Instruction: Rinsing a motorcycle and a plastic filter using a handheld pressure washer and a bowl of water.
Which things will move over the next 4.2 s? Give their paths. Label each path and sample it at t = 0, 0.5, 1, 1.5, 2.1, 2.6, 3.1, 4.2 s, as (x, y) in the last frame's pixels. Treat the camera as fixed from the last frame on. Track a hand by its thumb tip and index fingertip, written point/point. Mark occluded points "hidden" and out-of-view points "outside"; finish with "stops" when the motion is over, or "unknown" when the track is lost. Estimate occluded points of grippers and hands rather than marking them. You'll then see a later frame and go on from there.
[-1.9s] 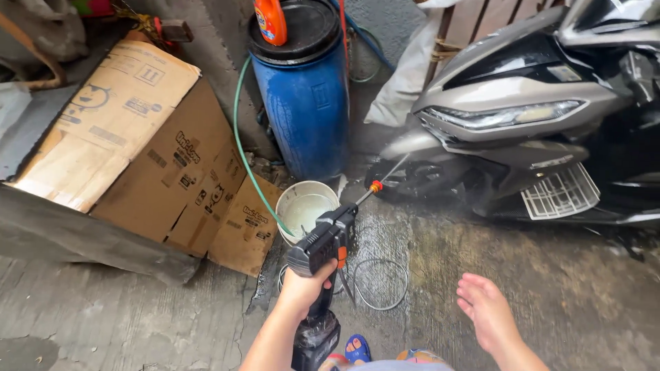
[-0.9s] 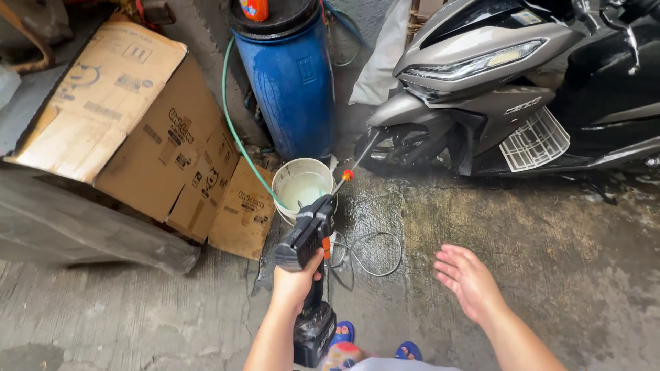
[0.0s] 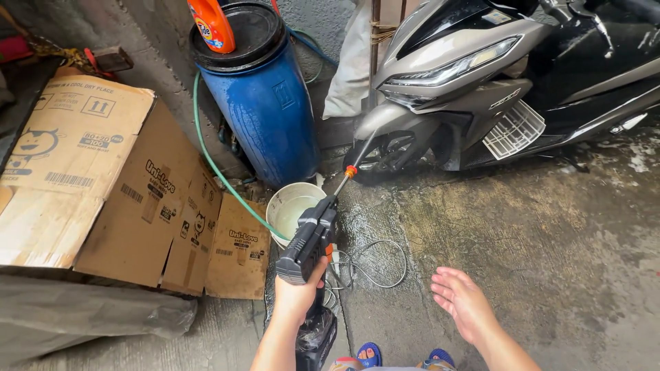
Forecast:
black cordless pressure washer gun: (310, 242) (290, 250) (296, 242) (320, 239) (302, 242) (334, 250) (316, 231) (326, 211)
left hand: (324, 258)/(316, 233) (303, 266)/(295, 261) (310, 259)/(303, 245) (334, 256)/(325, 230) (319, 258)/(312, 244) (349, 271)/(342, 252) (334, 250)/(326, 240) (345, 228)/(336, 210)
right hand: (445, 274)/(439, 270) (445, 277)/(439, 272) (445, 279)/(438, 275) (462, 287)/(454, 282) (462, 287)/(453, 282) (496, 265)/(488, 255) (494, 279)/(484, 271) unknown

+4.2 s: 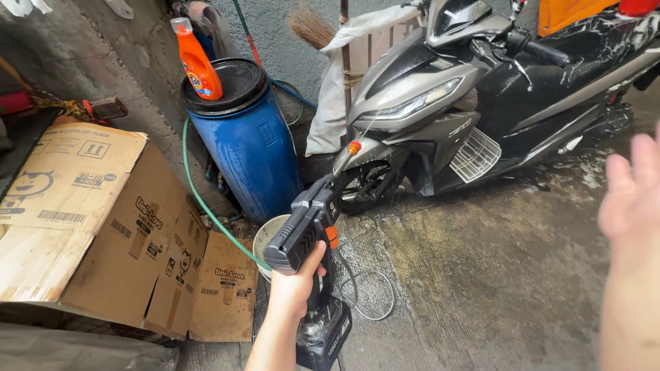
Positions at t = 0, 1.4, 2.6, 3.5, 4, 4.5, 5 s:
black cordless pressure washer gun: (304, 229) (372, 204) (379, 204) (387, 215) (409, 212) (412, 205) (403, 227)
left hand: (322, 242)/(314, 228) (392, 221)/(376, 199) (399, 217)/(381, 201) (408, 230)/(393, 213) (428, 232)/(419, 226) (434, 227)/(421, 216) (426, 244)/(412, 231)

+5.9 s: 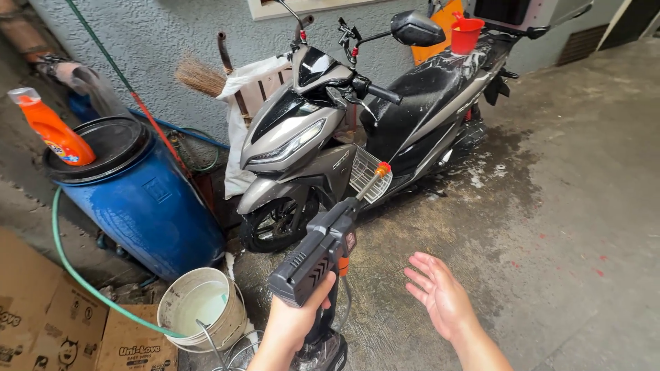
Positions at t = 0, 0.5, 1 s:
black cordless pressure washer gun: (319, 254) (318, 254) (339, 245)
left hand: (331, 275)/(329, 260) (332, 275)/(330, 263) (352, 266)/(357, 254)
right hand: (432, 260)/(416, 254) (483, 264)/(468, 252) (505, 282)/(484, 271)

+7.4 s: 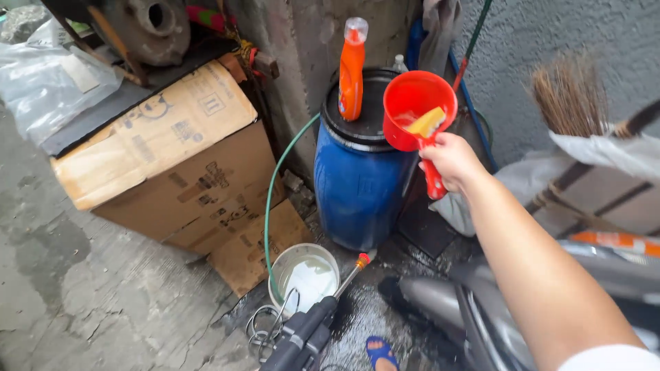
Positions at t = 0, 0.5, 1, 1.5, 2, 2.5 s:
black cordless pressure washer gun: hidden hidden (334, 293) outside outside outside
red plastic dipper with sponge: (420, 111) (390, 98) stops
right hand: (421, 152)/(422, 144) (391, 114)/(399, 105) (443, 200)/(445, 194) outside outside outside

